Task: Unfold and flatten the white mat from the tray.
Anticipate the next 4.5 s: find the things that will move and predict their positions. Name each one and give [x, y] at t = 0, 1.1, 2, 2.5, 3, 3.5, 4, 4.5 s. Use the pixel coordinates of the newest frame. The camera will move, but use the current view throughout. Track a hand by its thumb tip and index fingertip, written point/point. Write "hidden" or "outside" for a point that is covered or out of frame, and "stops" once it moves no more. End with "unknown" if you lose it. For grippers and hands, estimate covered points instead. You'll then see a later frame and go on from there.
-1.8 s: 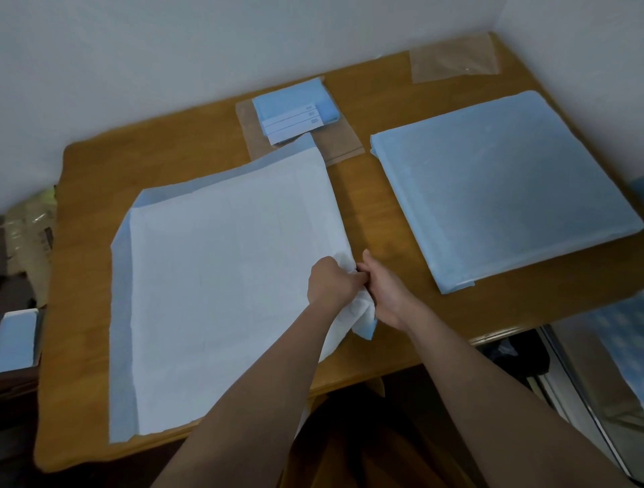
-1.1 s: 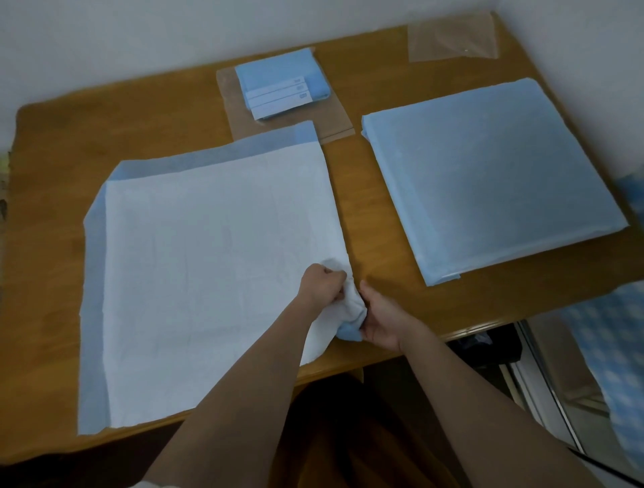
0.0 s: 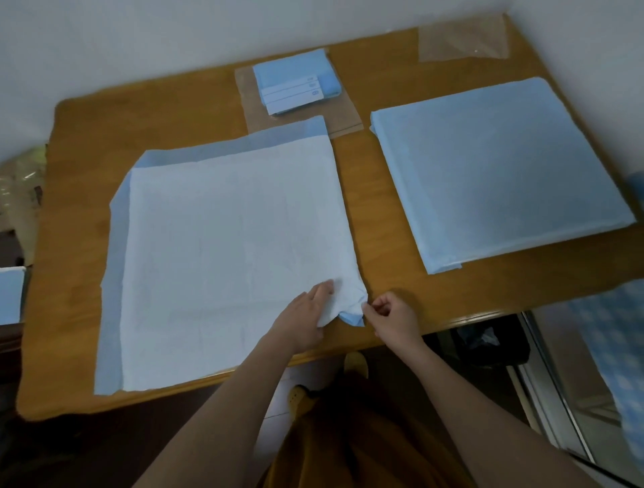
white mat with blue border: [228, 252] [226, 262] [228, 261] [234, 255] [244, 245] [244, 245] [232, 245] [229, 244]
left hand: [323, 328]/[333, 284] [310, 294]/[306, 313] [295, 310]/[312, 299] [298, 316]/[303, 300] [218, 314]/[214, 309] [134, 297]/[135, 287] [110, 259]/[122, 252] [111, 236]/[122, 246]
right hand: [360, 305]/[369, 309] [360, 320]/[362, 322] [372, 331]/[371, 334] [337, 307]/[328, 297] [298, 286]/[292, 274] [218, 281]/[214, 273] [146, 258]/[144, 261] [141, 242]/[141, 243]

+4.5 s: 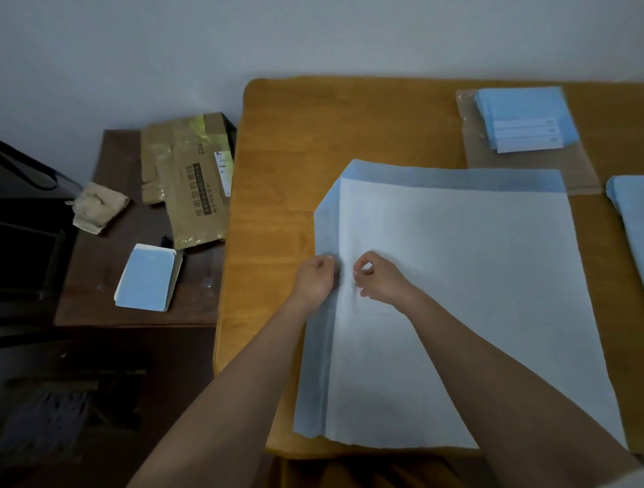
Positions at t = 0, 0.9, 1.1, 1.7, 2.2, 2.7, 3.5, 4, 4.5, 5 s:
white mat with blue border: [451, 294] [448, 287] [448, 288] [459, 287] [457, 288] [458, 295] [458, 298] stops
left hand: [330, 259]/[339, 272] [326, 201]/[337, 218] [330, 200]/[341, 213] [336, 192]/[359, 200] [347, 187]/[355, 203] [318, 209]/[326, 225] [326, 287]/[344, 312] [344, 293]/[363, 308] [344, 300]/[343, 323] [320, 332]/[329, 364]
right hand: [358, 271]/[357, 272] [356, 229]/[350, 234] [354, 230]/[350, 233] [356, 225]/[351, 224] [352, 229]/[347, 231] [358, 240]/[352, 234] [355, 323]/[347, 320] [355, 320]/[350, 319] [356, 326]/[346, 322] [355, 333]/[342, 318]

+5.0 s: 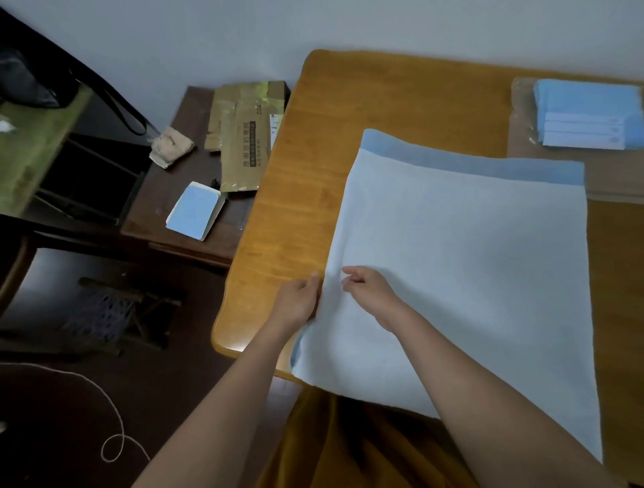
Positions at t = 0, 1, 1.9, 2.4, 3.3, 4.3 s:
white mat with blue border: [458, 277] [455, 287] [450, 292] [444, 297] [439, 312] [461, 306]
left hand: [315, 269]/[317, 300] [318, 302]/[329, 326] [314, 329]/[326, 333] [300, 402]/[310, 374] [284, 374]/[290, 369] [324, 357]/[307, 347]
right hand: [349, 283]/[341, 270] [336, 321]/[329, 319] [342, 332]/[327, 321] [348, 334]/[332, 319] [375, 369]/[355, 343] [534, 411]/[548, 387]

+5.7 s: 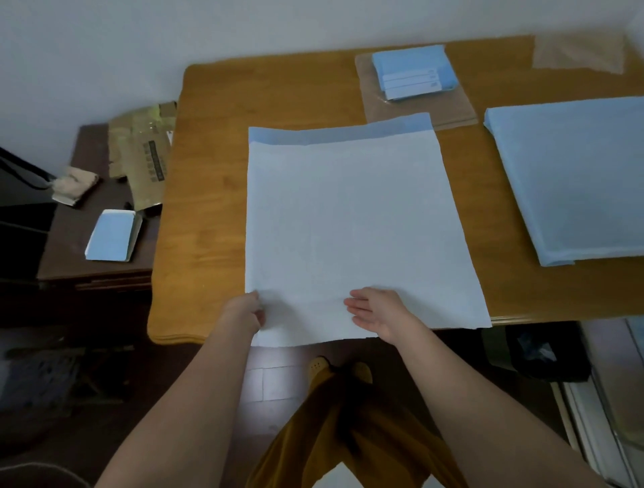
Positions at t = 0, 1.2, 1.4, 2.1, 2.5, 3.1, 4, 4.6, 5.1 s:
white mat with blue border: [354, 225] [349, 217] [349, 214] [344, 217] [346, 218] [349, 210] [351, 209] [350, 212] [346, 212]
left hand: [259, 291]/[258, 296] [260, 296]/[261, 286] [255, 292]/[252, 284] [256, 295]/[230, 279] [307, 286]/[273, 298] [388, 283]/[374, 288] [398, 278]/[383, 283] [413, 277]/[405, 280] [411, 278]/[405, 278]
right hand: [358, 293]/[350, 297] [363, 277]/[380, 285] [360, 278]/[374, 280] [384, 287]/[389, 295] [415, 291]/[403, 301] [465, 283]/[453, 295] [458, 269]/[458, 265] [470, 271]/[478, 271] [467, 262]/[459, 267]

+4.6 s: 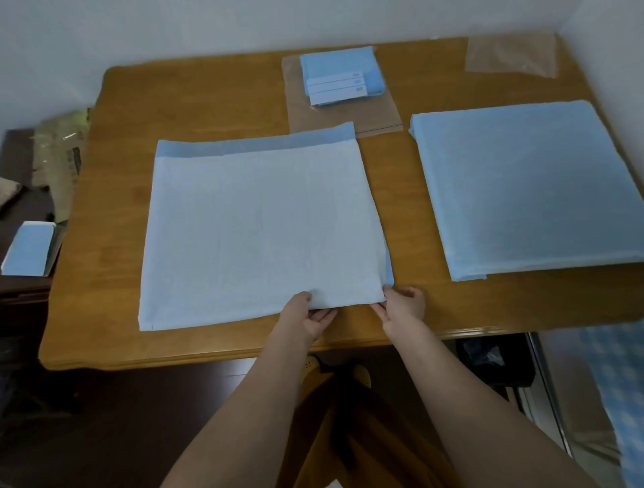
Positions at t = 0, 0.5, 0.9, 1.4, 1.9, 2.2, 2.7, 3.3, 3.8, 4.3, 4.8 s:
left hand: [317, 295]/[315, 297] [315, 297]/[314, 296] [318, 295]/[315, 294] [310, 290]/[310, 315] [310, 294]/[292, 294] [293, 271]/[281, 267] [265, 209]/[257, 191] [280, 163]/[287, 142] [308, 158]/[310, 149] stops
right hand: [380, 288]/[390, 287] [373, 280]/[367, 284] [376, 280]/[366, 282] [380, 284]/[376, 292] [381, 283]/[380, 262] [349, 257]/[345, 236] [324, 212]/[325, 195] [345, 162]/[347, 148] [347, 156]/[348, 145] [339, 148]/[344, 141] [333, 146]/[335, 137]

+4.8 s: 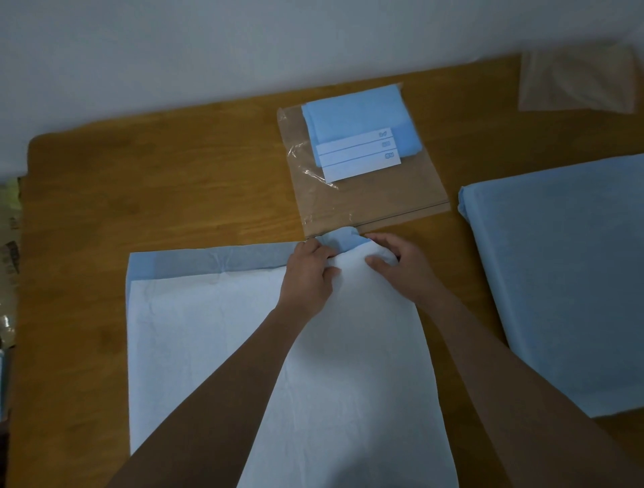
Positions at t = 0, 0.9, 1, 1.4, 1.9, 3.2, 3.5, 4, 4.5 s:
left hand: [332, 264]/[332, 250] [338, 266]/[337, 256] [340, 267]/[335, 260] [339, 264]/[320, 269] [327, 264]/[308, 241] [165, 308]/[175, 279] [162, 304]/[177, 282] [148, 307]/[137, 290] [147, 310]/[152, 303]
right hand: [366, 254]/[366, 235] [363, 264]/[362, 256] [364, 264]/[362, 260] [358, 263]/[358, 258] [355, 258]/[369, 227] [226, 302]/[215, 273] [207, 298]/[201, 276] [210, 292]/[203, 279] [213, 293]/[203, 282]

